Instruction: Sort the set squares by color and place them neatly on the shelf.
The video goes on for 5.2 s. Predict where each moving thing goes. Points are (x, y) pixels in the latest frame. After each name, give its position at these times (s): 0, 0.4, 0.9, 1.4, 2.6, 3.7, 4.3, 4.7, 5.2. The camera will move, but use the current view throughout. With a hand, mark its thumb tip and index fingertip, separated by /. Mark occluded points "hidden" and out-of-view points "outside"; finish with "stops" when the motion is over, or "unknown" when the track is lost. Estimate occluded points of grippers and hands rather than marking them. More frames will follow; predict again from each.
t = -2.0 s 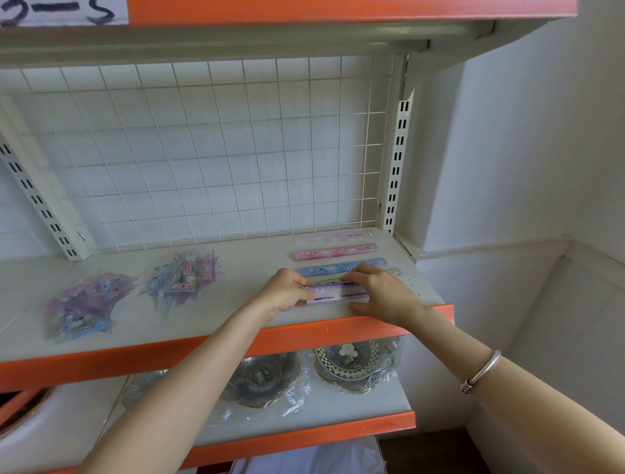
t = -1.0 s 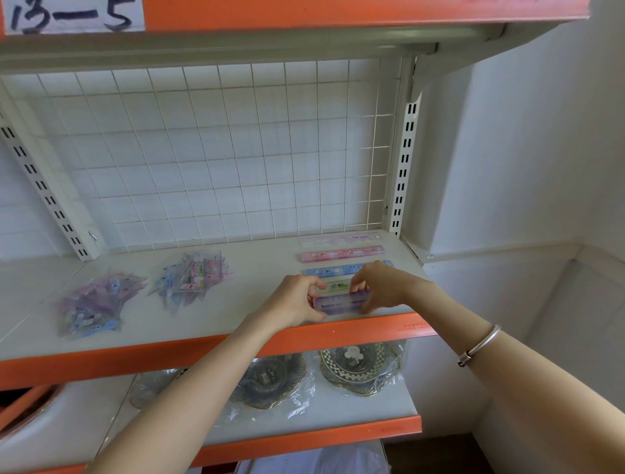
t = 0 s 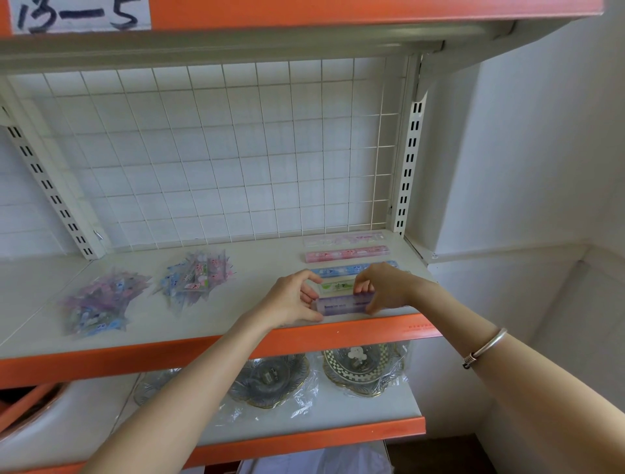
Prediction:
left hand: (324, 321)/(323, 285) (318, 320)/(303, 292) (314, 319)/(304, 289) (310, 274)/(317, 274) (276, 278)/(288, 269) (274, 282)/(284, 273) (281, 282)/(287, 273) (275, 271)/(278, 262) (201, 263)/(199, 249)
right hand: (365, 309)/(354, 293) (364, 309)/(355, 292) (359, 313)/(351, 294) (360, 281)/(354, 278) (339, 283)/(349, 298) (339, 283)/(351, 302) (347, 274)/(344, 274) (340, 267)/(332, 259) (262, 261)/(260, 255)

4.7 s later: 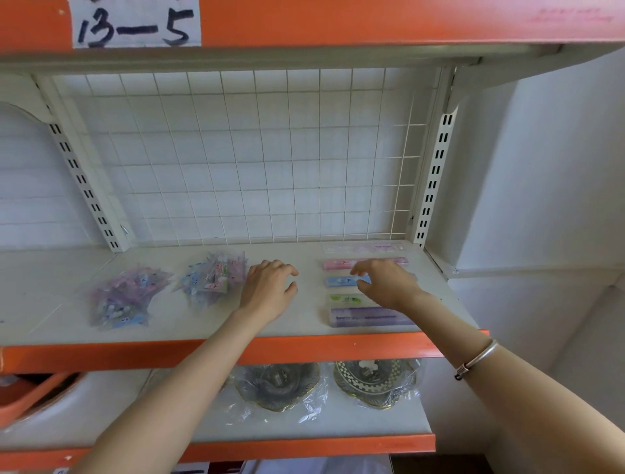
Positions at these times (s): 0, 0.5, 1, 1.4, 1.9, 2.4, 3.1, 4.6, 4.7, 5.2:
pile of pink, purple and blue set squares: (127, 297) (127, 297) (127, 297) (124, 293) (122, 297) (83, 295) (44, 291) stops
pile of mixed pastel set squares: (212, 277) (212, 277) (208, 277) (207, 277) (215, 273) (220, 271) (220, 271) (148, 277) (142, 277) (109, 273)
green patterned set square: hidden hidden hidden hidden hidden hidden hidden (164, 289) (155, 288) (133, 278)
left hand: (294, 277)/(296, 268) (222, 265)/(221, 251) (204, 273)/(203, 257) (177, 273)/(181, 254) (161, 279)/(172, 272) (127, 278)/(139, 269) (111, 273)/(115, 261) (164, 274)/(165, 267) (157, 273)/(154, 269) (142, 263)/(125, 251)
right hand: (359, 277)/(351, 268) (281, 266)/(279, 259) (224, 266)/(242, 255) (214, 266)/(236, 251) (166, 278)/(175, 259) (153, 284)/(158, 269) (154, 277)/(162, 265) (174, 282)/(183, 263) (176, 282)/(182, 265) (171, 274)/(166, 276)

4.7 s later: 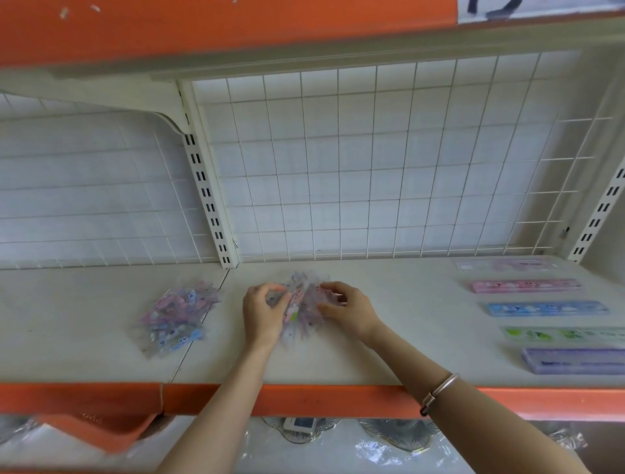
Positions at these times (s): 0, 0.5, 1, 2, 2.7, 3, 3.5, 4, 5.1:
pile of mixed pastel set squares: (301, 306) (286, 306) stops
pink patterned set square: hidden (292, 287) (343, 287) (372, 291) (373, 292) (390, 294) (392, 291) (394, 284) (403, 285)
green patterned set square: (294, 314) (282, 305) (327, 303) (356, 303) (351, 288) (349, 277) (359, 273) (357, 273) (370, 285)
left hand: (288, 295)/(284, 290) (281, 285)/(266, 273) (339, 274)/(336, 272) (354, 290)/(360, 283) (354, 282)/(344, 273) (327, 269)/(329, 270) (333, 264)/(334, 266) (329, 270)/(334, 264) (339, 282)/(344, 274)
right hand: (319, 307)/(319, 287) (317, 300)/(311, 302) (369, 278)/(373, 280) (398, 283)/(402, 282) (367, 304)/(369, 273) (393, 305)/(389, 279) (403, 299)/(396, 277) (399, 294)/(395, 279) (389, 291)/(393, 259)

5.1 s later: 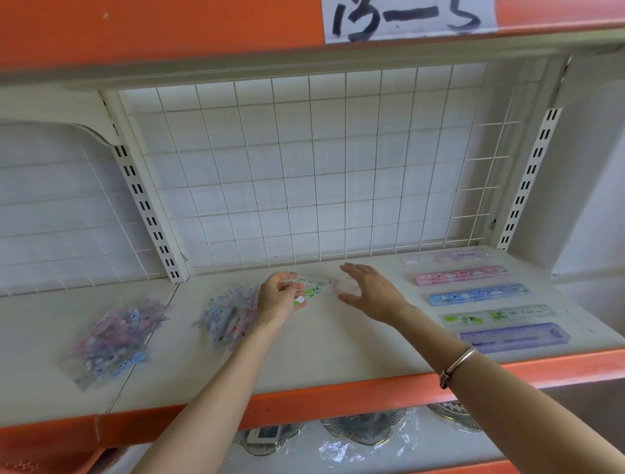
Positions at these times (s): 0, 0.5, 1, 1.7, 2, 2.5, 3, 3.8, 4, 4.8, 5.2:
pile of mixed pastel set squares: (230, 316) (230, 316) (230, 316) (247, 319) (240, 318) (234, 319) (229, 318) (237, 328) stops
green patterned set square: (310, 288) (345, 304) (366, 324) (361, 329) stops
bunch of blue and clear set squares: hidden hidden hidden hidden hidden (227, 322) (228, 317) (228, 303) (233, 306) (245, 307) (238, 306)
pink patterned set square: hidden hidden hidden hidden hidden hidden (265, 305) (272, 296) (275, 296) (283, 300) (296, 296)
left hand: (290, 287)/(295, 279) (323, 296)/(323, 291) (312, 292)/(312, 285) (261, 281)/(258, 273) (231, 294)/(218, 282) (243, 305)/(222, 289) (245, 315)/(238, 283) (232, 297)/(220, 267) (240, 301)/(232, 270) (251, 299)/(238, 257) (239, 300)/(229, 261)
right hand: (338, 292)/(341, 260) (338, 320)/(336, 280) (357, 336)/(353, 303) (318, 305)/(319, 293) (266, 299)/(270, 288) (257, 294)/(274, 279) (265, 299)/(269, 288) (286, 286)/(287, 279) (290, 281)/(290, 274) (297, 285)/(295, 280) (320, 269)/(318, 265)

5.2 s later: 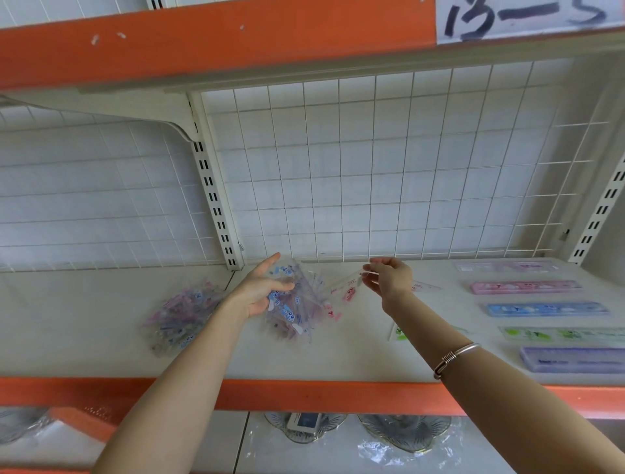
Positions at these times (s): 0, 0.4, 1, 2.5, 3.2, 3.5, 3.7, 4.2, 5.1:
bunch of blue and clear set squares: (291, 296) (301, 295) (346, 289) (364, 298) (349, 304) (338, 305) (334, 304) (309, 303) (295, 294)
pink patterned set square: (347, 292) (364, 278) (410, 278) hidden (403, 284) stops
clear pale purple set square: hidden hidden hidden (381, 290) (386, 268) (393, 272) (386, 275) (367, 277) (341, 281)
left hand: (294, 290)/(284, 253) (305, 290)/(293, 251) (345, 280)/(331, 243) (369, 294)/(352, 256) (352, 296)/(332, 261) (339, 297)/(318, 265) (334, 296)/(312, 266) (308, 294)/(288, 267) (297, 288)/(279, 259)
right hand: (372, 268)/(372, 263) (403, 261)/(403, 259) (442, 273)/(446, 268) (385, 288)/(385, 286) (415, 289)/(413, 281) (421, 293)/(417, 280) (410, 296)/(408, 280) (390, 287)/(382, 274) (357, 284)/(348, 274)

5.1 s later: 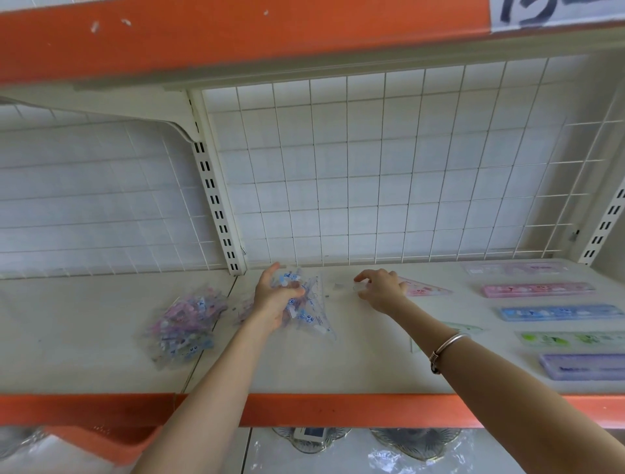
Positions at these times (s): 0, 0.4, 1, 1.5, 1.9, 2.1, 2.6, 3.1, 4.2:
bunch of blue and clear set squares: (302, 300) (308, 303) (319, 310) (350, 312) (349, 315) (349, 316) (342, 313) (333, 306) (311, 309)
clear pale purple set square: hidden hidden hidden hidden hidden (362, 299) (365, 269) (377, 280) (334, 285)
left hand: (304, 294)/(284, 264) (311, 296)/(291, 265) (322, 304)/(299, 273) (349, 307)/(325, 274) (352, 309)/(327, 274) (351, 310)/(324, 275) (345, 305)/(333, 283) (331, 298)/(317, 280) (308, 301)/(295, 277)
right hand: (365, 288)/(355, 278) (351, 285)/(348, 279) (369, 287)/(356, 273) (399, 293)/(397, 283) (387, 284)/(385, 272) (366, 299)/(366, 293) (381, 292)/(374, 279) (380, 292)/(386, 270) (335, 280)/(333, 277)

